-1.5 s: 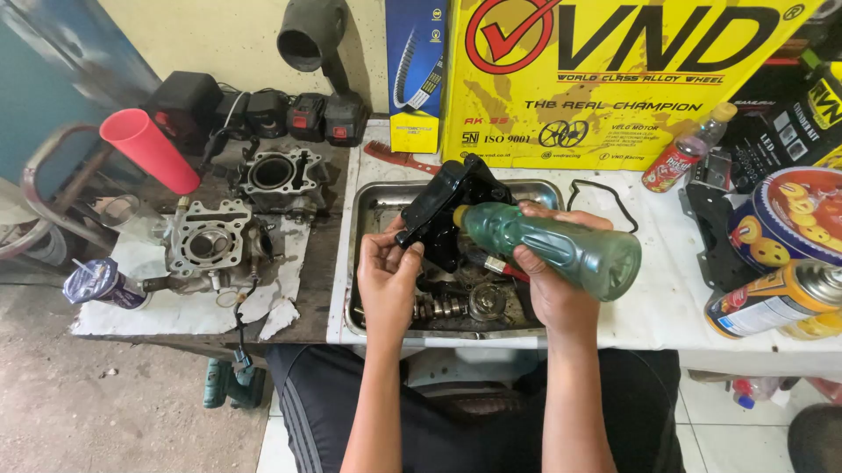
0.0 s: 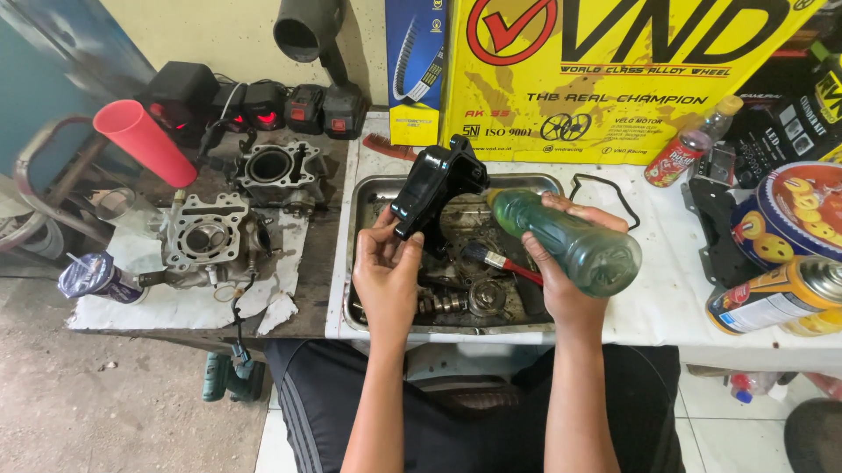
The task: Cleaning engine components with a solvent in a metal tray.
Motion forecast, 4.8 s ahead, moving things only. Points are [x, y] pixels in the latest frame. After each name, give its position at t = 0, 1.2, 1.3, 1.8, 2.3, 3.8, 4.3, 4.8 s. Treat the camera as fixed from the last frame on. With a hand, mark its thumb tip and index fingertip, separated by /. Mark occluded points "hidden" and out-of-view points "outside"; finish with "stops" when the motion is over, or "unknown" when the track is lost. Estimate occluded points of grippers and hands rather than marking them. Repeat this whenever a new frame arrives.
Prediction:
green plastic solvent bottle with yellow cap: [568, 242] [555, 245] [555, 244] [581, 240] [590, 228] [606, 230] stops
black engine valve cover: [437, 189] [449, 191] [449, 189] [452, 208] [465, 210] [476, 220] [482, 223] [484, 223]
left hand: [419, 239]/[399, 232] [421, 246]/[401, 235] [422, 248]/[401, 238] [431, 243]/[414, 235] [449, 251]/[435, 237] [458, 259]/[454, 243] [465, 262]/[463, 247] [466, 262]/[464, 247]
right hand: [518, 231]/[571, 213] [511, 247]/[562, 216] [512, 249]/[562, 218] [537, 239]/[591, 211] [550, 225]/[598, 198] [558, 229]/[603, 198] [565, 224]/[613, 197] [558, 226]/[601, 199]

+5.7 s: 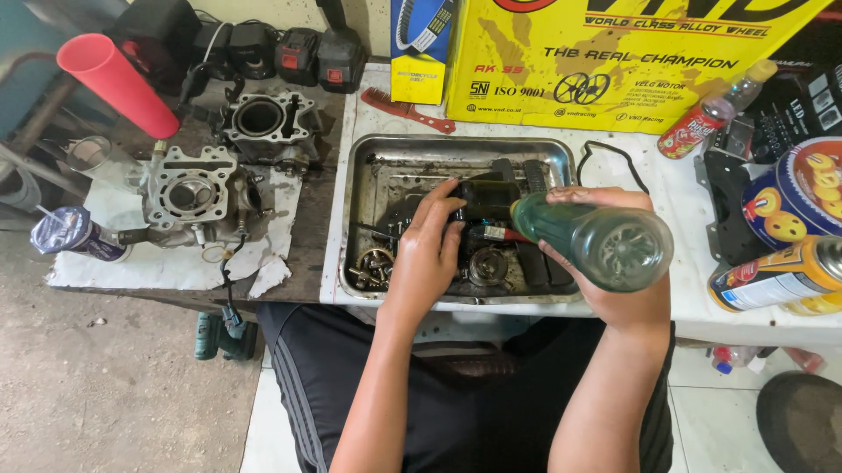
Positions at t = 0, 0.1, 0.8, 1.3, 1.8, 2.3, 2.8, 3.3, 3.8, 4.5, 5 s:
green plastic solvent bottle with yellow cap: [592, 236] [597, 238] [623, 219] [617, 210] [618, 208] [621, 207] [635, 200] [643, 201] [643, 202] [663, 201] [672, 202]
black engine valve cover: [484, 201] [484, 201] [478, 196] [476, 195] [476, 195] [474, 195] [463, 204] [466, 206] [466, 203] [479, 207] [488, 210]
right hand: [527, 241]/[573, 203] [531, 244]/[575, 203] [581, 224]/[630, 182] [576, 218]/[633, 178] [579, 218]/[632, 180] [583, 216]/[634, 177] [613, 207]/[648, 183] [618, 201]/[652, 183] [615, 203]/[653, 184] [637, 202]/[675, 183] [653, 196]/[688, 182]

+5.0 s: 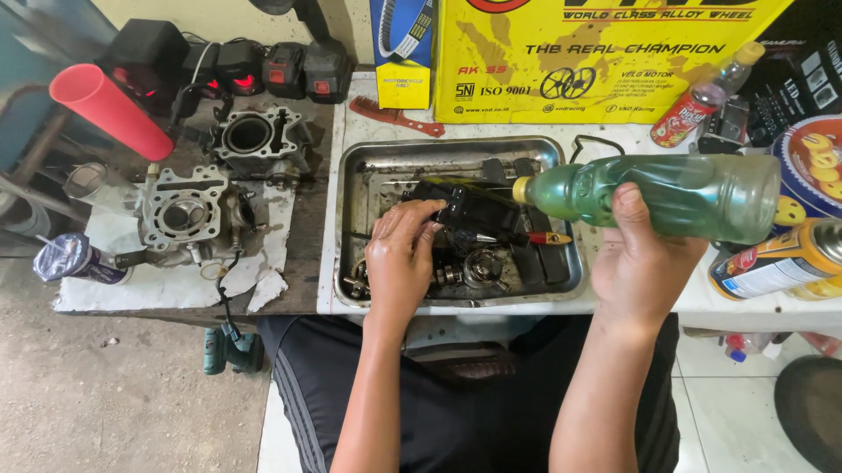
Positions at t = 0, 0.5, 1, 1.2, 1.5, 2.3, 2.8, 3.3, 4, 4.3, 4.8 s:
green plastic solvent bottle with yellow cap: [650, 196] [643, 198] [649, 200] [643, 203] [640, 202] [669, 207] [659, 208] [660, 206] [676, 207] [678, 211] [622, 216]
black engine valve cover: [474, 213] [479, 215] [470, 202] [467, 200] [463, 199] [452, 187] [467, 202] [474, 207] [489, 215] [491, 214] [485, 221]
left hand: [434, 231]/[441, 207] [436, 230]/[440, 207] [429, 225]/[432, 201] [427, 226]/[432, 202] [426, 217]/[429, 200] [404, 223]/[398, 197] [417, 234]/[421, 208] [432, 236]/[439, 212] [441, 241]/[451, 218] [443, 241]/[455, 218] [452, 233]/[468, 222]
right hand: [631, 191]/[665, 175] [629, 198]/[658, 182] [612, 206]/[656, 180] [612, 208]/[652, 182] [590, 203]/[650, 169] [633, 207]/[697, 181] [632, 211]/[678, 188] [633, 204]/[677, 182] [643, 205]/[692, 188] [647, 210]/[694, 190] [565, 222]/[608, 182]

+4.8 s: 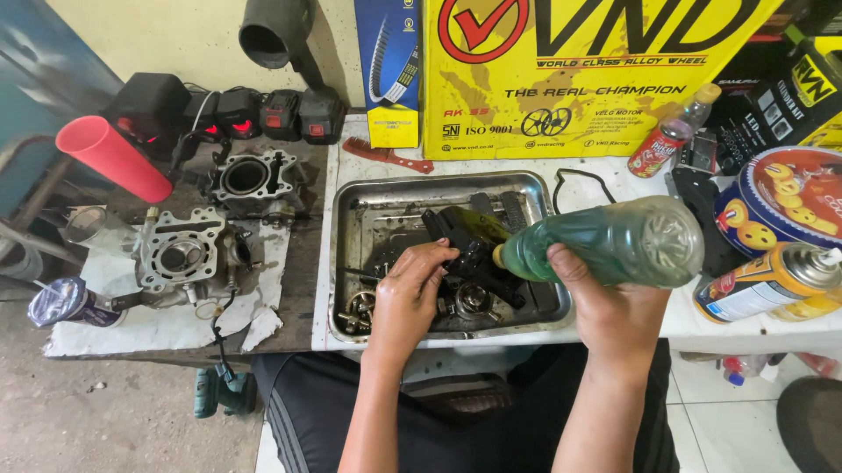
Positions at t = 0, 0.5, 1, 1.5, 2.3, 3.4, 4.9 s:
green plastic solvent bottle with yellow cap: [600, 247] [610, 242] [629, 245] [645, 250] [523, 170] [488, 152] [443, 135]
black engine valve cover: [475, 252] [478, 258] [492, 269] [497, 267] [498, 267] [496, 265] [489, 255]
left hand: [444, 264]/[459, 254] [452, 267]/[467, 257] [461, 284]/[476, 261] [468, 282]/[481, 262] [469, 271]/[485, 262] [462, 279]/[477, 261] [447, 276]/[465, 253]
right hand: [549, 253]/[585, 216] [563, 233]/[613, 203] [619, 233]/[661, 210] [657, 243]/[677, 219] [477, 193]/[505, 138] [466, 165]/[466, 120] [407, 145]/[421, 78]

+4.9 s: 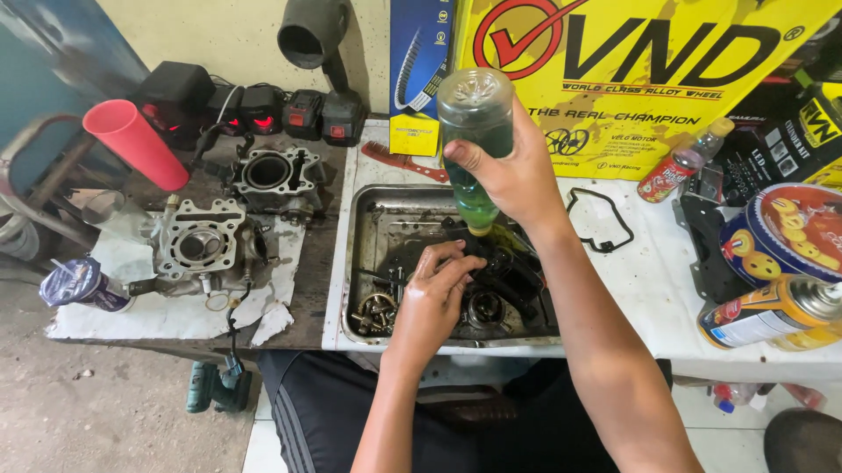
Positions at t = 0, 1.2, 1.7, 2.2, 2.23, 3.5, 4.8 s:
green plastic solvent bottle with yellow cap: [476, 147] [455, 147] [455, 138] [452, 145] [450, 147] [425, 163] [480, 153]
left hand: [461, 284]/[482, 263] [463, 288]/[483, 268] [463, 288]/[484, 269] [467, 289]/[487, 273] [468, 289]/[487, 273] [470, 277]/[492, 273] [444, 277]/[451, 265]
right hand: [443, 154]/[459, 92] [421, 157]/[433, 103] [421, 144]/[438, 84] [418, 158]/[433, 102] [415, 163]/[428, 104] [391, 192]/[397, 141] [440, 166]/[456, 108]

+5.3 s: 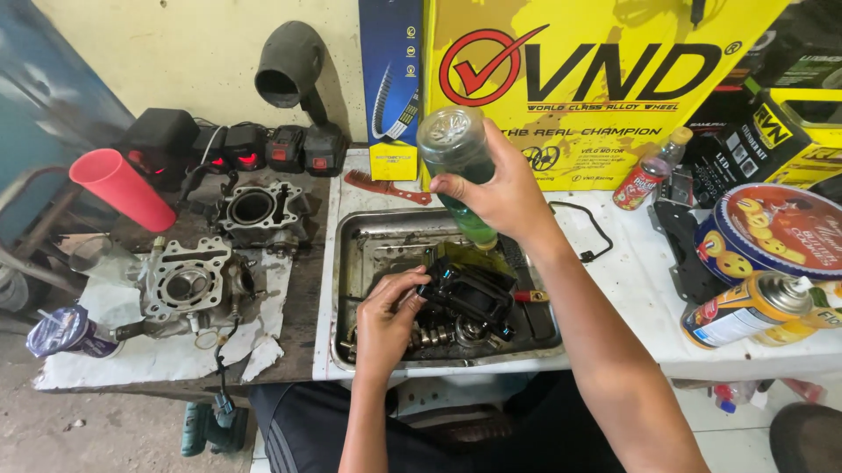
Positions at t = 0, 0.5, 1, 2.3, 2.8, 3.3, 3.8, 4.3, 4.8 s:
green plastic solvent bottle with yellow cap: [459, 175] [484, 168] [478, 170] [529, 178] [558, 163] [581, 146] [570, 153] [569, 153] [584, 154]
black engine valve cover: [470, 288] [454, 282] [453, 283] [447, 263] [442, 259] [449, 259] [448, 259] [446, 259] [448, 236]
left hand: [427, 295]/[428, 281] [412, 291]/[408, 275] [413, 290]/[408, 273] [409, 284]/[396, 263] [402, 285]/[390, 266] stops
right hand: [423, 190]/[443, 136] [445, 184]/[470, 125] [438, 187]/[464, 124] [487, 185]/[521, 135] [517, 157]/[552, 117] [552, 142]/[583, 104] [535, 156]/[566, 102] [537, 154]/[566, 104] [553, 150]/[583, 107]

